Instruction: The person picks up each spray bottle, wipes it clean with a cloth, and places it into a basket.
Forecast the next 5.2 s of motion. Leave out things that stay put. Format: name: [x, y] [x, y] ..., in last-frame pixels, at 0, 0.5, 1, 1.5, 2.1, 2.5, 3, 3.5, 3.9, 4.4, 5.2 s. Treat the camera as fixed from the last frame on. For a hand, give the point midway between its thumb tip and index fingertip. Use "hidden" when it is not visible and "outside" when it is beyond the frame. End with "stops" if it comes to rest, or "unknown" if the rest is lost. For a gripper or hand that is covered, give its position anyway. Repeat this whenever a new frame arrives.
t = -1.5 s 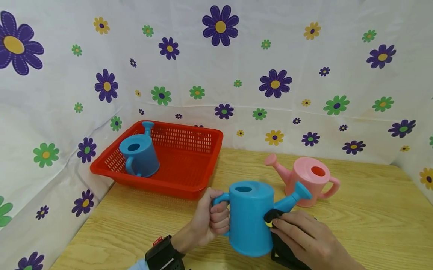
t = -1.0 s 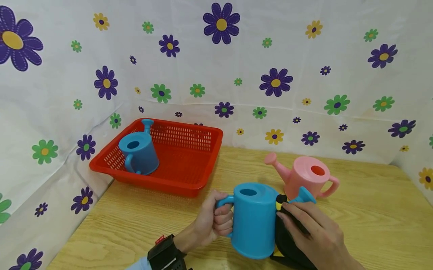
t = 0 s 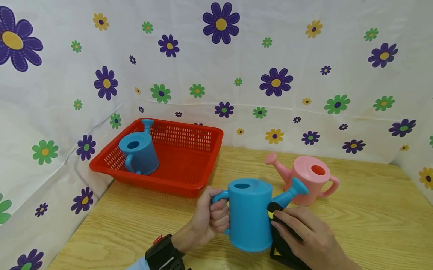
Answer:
blue watering can: [250, 215] [245, 207] [246, 207] [250, 215] [249, 218] [248, 219] [248, 219] [248, 218] [248, 213] [245, 203] [243, 196]
black and yellow cloth: [284, 240] [284, 240] [284, 241] [288, 239] [293, 233] [296, 231] [293, 234] [289, 236] [287, 239] stops
right hand: [264, 218] [261, 223] [263, 221] [270, 210] [281, 196] [286, 193] [280, 198] [271, 205] [265, 212] [268, 212] [252, 216]

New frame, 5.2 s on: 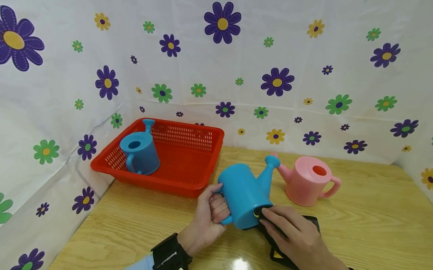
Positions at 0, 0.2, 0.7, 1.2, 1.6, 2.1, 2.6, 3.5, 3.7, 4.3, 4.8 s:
blue watering can: [244, 196] [246, 195] [249, 196] [249, 197] [248, 198] [245, 198] [243, 197] [247, 195] [248, 195] [253, 196] [254, 197]
black and yellow cloth: [287, 238] [299, 231] [299, 231] [299, 231] [300, 230] [287, 239] [283, 240] [292, 235] [299, 230] stops
right hand: [253, 216] [247, 222] [234, 236] [236, 234] [244, 228] [255, 222] [263, 219] [255, 226] [250, 228] [237, 239] [238, 241]

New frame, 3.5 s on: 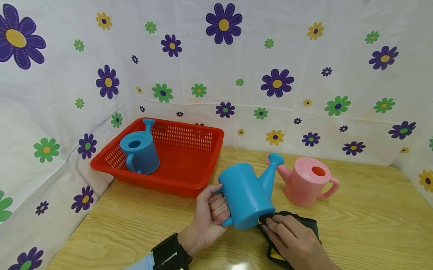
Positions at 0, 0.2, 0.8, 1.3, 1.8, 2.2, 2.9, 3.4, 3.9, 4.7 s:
blue watering can: [247, 195] [248, 195] [253, 196] [254, 197] [251, 197] [248, 196] [246, 197] [248, 211] [251, 224] [245, 204]
black and yellow cloth: [292, 234] [299, 230] [297, 232] [298, 232] [297, 231] [298, 230] [283, 241] [302, 235] [314, 218] [333, 219]
right hand: [255, 225] [250, 228] [237, 239] [238, 241] [244, 238] [250, 233] [269, 220] [299, 193] [331, 177] [316, 173]

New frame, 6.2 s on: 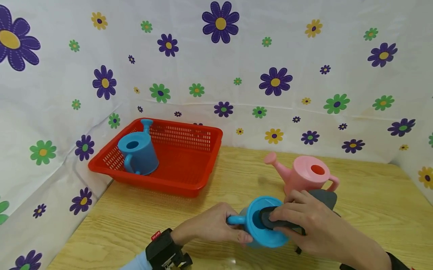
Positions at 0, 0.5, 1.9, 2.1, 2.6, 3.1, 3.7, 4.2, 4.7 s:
blue watering can: [266, 223] [262, 219] [263, 229] [262, 228] [258, 223] [258, 226] [264, 235] [268, 238] [263, 230]
black and yellow cloth: [310, 208] [310, 206] [304, 235] [306, 239] [313, 217] [323, 226] [313, 237] [318, 223] [314, 219]
left hand: [236, 233] [233, 229] [234, 234] [234, 232] [232, 228] [225, 237] [231, 247] [235, 250] [232, 245]
right hand: [262, 222] [263, 240] [271, 217] [271, 222] [268, 243] [301, 194] [254, 208] [251, 214] [248, 242]

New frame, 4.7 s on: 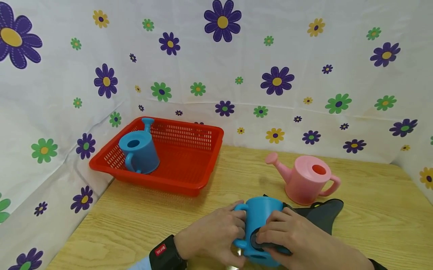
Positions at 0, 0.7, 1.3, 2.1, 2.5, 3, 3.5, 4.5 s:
blue watering can: [264, 229] [262, 226] [264, 231] [269, 237] [268, 235] [262, 226] [258, 222] [260, 228]
black and yellow cloth: [315, 219] [315, 219] [319, 223] [315, 244] [316, 243] [321, 222] [316, 219] [319, 221]
left hand: [233, 244] [229, 240] [231, 245] [235, 252] [234, 248] [230, 240] [228, 237] [227, 242]
right hand: [249, 242] [252, 252] [257, 234] [268, 210] [265, 215] [262, 229] [264, 247] [267, 234]

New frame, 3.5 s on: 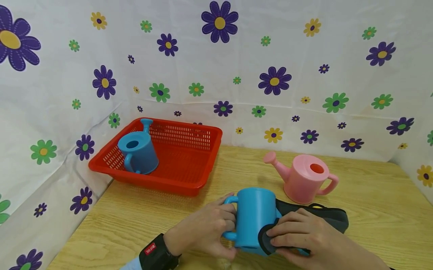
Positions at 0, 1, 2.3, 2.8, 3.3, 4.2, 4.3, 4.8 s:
black and yellow cloth: [313, 218] [316, 219] [316, 220] [315, 216] [317, 217] [314, 225] [316, 226] [315, 215]
right hand: [262, 245] [265, 232] [272, 224] [271, 238] [272, 223] [271, 205] [271, 208] [271, 229]

